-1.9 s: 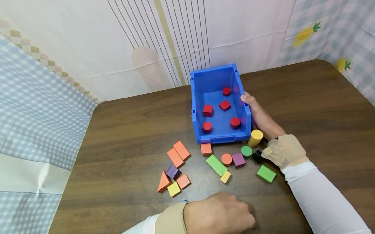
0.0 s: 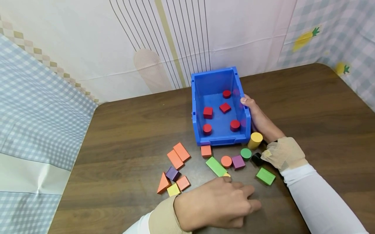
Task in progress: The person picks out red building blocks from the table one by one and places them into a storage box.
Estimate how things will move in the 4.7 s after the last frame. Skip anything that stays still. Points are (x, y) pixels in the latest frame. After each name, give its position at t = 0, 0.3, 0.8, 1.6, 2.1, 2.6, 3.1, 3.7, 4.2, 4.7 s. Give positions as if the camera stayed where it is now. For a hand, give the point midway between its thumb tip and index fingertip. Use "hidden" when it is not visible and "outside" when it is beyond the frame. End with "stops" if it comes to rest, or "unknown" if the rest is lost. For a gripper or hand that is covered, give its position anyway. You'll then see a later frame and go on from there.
short red cylinder block: hidden hidden (249, 203) (245, 189) (244, 182) (243, 180) (239, 170) (234, 158) (232, 155) hidden
left hand: (250, 211) (249, 207) (249, 202) (246, 191) (244, 181) (243, 178) (241, 177) (241, 172) (238, 167) (235, 163)

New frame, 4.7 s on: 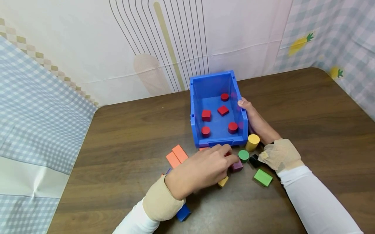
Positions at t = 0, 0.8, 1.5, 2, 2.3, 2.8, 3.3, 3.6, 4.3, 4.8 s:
short red cylinder block: hidden hidden (222, 151) (220, 147) (220, 145) (219, 143) (220, 139) (221, 138) (221, 134) (221, 132)
left hand: (233, 164) (228, 156) (225, 149) (223, 147) (223, 146) (223, 143) (223, 140) (224, 138) (224, 135) (223, 132)

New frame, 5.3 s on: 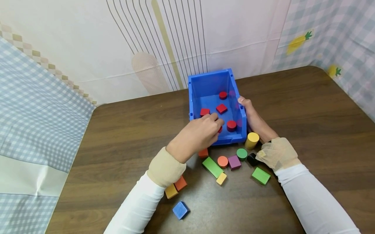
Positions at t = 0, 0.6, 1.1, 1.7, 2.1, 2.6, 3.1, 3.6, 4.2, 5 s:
short red cylinder block: (220, 129) (219, 125) (220, 124) (220, 123) (220, 121) (219, 118) (219, 117) (219, 118) (219, 121) (219, 123)
left hand: (222, 129) (220, 125) (221, 124) (221, 122) (222, 120) (221, 117) (221, 117) (222, 118) (220, 122) (219, 124)

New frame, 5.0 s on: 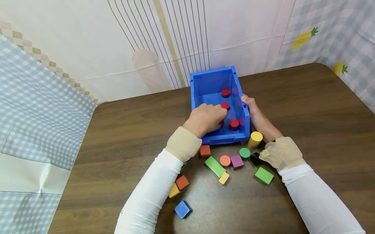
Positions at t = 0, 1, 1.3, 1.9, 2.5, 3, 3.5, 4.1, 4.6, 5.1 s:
left hand: (222, 123) (222, 124) (222, 125) (222, 125) (223, 125) (224, 121) (222, 120) (220, 117) (218, 115) (215, 111)

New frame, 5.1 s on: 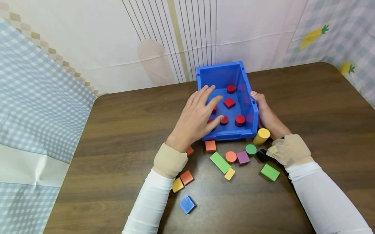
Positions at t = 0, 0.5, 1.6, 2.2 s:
left hand: (223, 107) (216, 104) (202, 98) unknown

